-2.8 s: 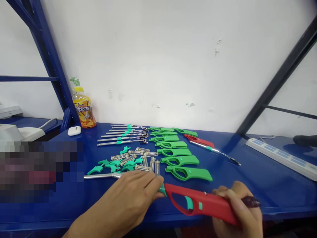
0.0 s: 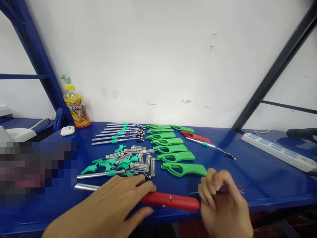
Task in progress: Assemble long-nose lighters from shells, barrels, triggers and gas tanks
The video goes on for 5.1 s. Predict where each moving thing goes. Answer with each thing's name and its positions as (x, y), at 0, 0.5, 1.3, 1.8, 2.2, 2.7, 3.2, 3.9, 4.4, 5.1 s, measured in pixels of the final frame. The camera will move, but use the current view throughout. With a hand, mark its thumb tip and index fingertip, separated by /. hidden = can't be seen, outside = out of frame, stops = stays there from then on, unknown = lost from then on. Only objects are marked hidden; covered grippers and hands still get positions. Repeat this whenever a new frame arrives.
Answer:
red long-nose lighter: (158, 200) (153, 194) stops
small screwdriver with translucent handle: (223, 190) (224, 192) (225, 196) (226, 197) (225, 200) (226, 201) (226, 203) (226, 205) stops
left hand: (142, 207)/(156, 196) (136, 200)/(151, 182) (114, 159)/(115, 168) (116, 176)/(115, 178) (118, 161)/(121, 167) (115, 172)/(136, 168) (116, 169)/(135, 165) (114, 170)/(134, 169) (127, 162)/(131, 165) (130, 159)/(131, 163)
right hand: (228, 179)/(217, 193) (220, 179)/(218, 199) (217, 183)/(217, 203) (217, 184)/(216, 205) (216, 187)/(214, 208) (214, 188)/(213, 208) (213, 188)/(211, 209) (213, 191)/(212, 212) (211, 190)/(211, 212) (209, 189)/(209, 212)

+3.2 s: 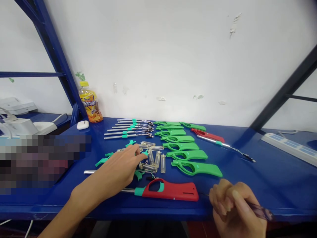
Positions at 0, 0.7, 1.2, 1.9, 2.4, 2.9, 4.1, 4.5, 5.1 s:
small screwdriver with translucent handle: (249, 207) (250, 209) (249, 211) (250, 210) (277, 188) (217, 163) (195, 154) (197, 160) (220, 167)
left hand: (128, 162)/(145, 160) (126, 163)/(144, 163) (138, 156)/(141, 159) (141, 153)/(142, 158) (157, 171)/(160, 177) (169, 172)/(178, 178) (167, 177)/(177, 175) (168, 178)/(180, 174) (196, 188)/(206, 187)
right hand: (233, 190)/(230, 211) (232, 193)/(231, 214) (230, 192)/(229, 214) (228, 190)/(228, 214) (308, 180)/(263, 194) (205, 138)/(201, 159) (198, 135)/(193, 151) (191, 144)/(195, 162) (207, 157)/(213, 172)

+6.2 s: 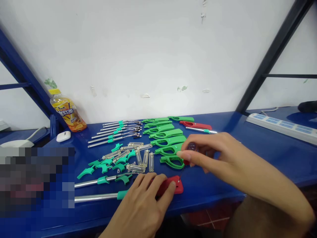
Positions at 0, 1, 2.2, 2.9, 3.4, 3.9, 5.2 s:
small screwdriver with translucent handle: (189, 152) (178, 152) (169, 172) (169, 169) (173, 162) (170, 165) (173, 158)
left hand: (162, 199)/(174, 183) (152, 195)/(167, 183) (154, 191)/(169, 187) (153, 191)/(167, 180) (154, 192)/(168, 180) (154, 190)/(167, 177) (154, 189)/(168, 177)
right hand: (175, 153)/(184, 165) (166, 147)/(178, 159) (160, 166)/(163, 182) (166, 152)/(159, 169) (162, 148)/(175, 152) (164, 152)/(163, 157) (164, 152)/(177, 147)

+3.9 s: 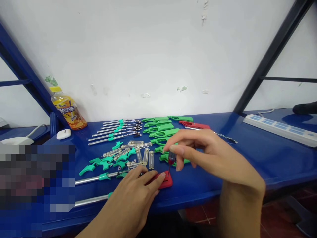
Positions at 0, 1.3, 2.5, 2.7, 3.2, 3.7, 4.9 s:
small screwdriver with translucent handle: (171, 160) (174, 155) (177, 155) (176, 154) (172, 153) (173, 153) (174, 159)
left hand: (155, 185)/(167, 174) (154, 185)/(168, 174) (153, 187)/(166, 174) (153, 186)/(167, 174) (147, 188)/(166, 172) (149, 188)/(166, 173) (156, 188)/(168, 173)
right hand: (166, 148)/(165, 153) (166, 148)/(178, 144) (163, 129)/(197, 142) (164, 128)/(194, 144) (158, 142)/(174, 138) (171, 143)/(161, 143) (172, 144)/(170, 159)

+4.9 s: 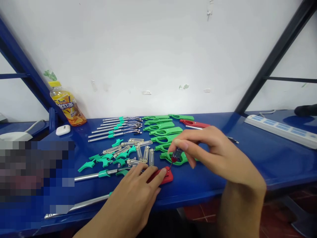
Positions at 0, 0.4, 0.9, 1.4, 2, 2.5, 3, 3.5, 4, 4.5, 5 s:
right hand: (173, 142)/(171, 157) (166, 155)/(179, 155) (178, 147)/(172, 161) (170, 147)/(182, 148) (170, 156)/(174, 156) (173, 151)/(188, 158) (168, 156)/(178, 157) (170, 138)/(195, 143) (175, 141)/(169, 151) (171, 162)/(179, 152) (170, 143)/(170, 150)

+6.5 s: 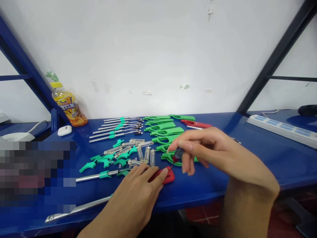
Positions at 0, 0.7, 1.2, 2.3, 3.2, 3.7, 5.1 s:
right hand: (175, 143)/(169, 155) (172, 146)/(171, 152) (169, 153)/(174, 153) (167, 149)/(184, 147) (168, 152)/(174, 153) (168, 152)/(186, 150) (170, 155)/(167, 158)

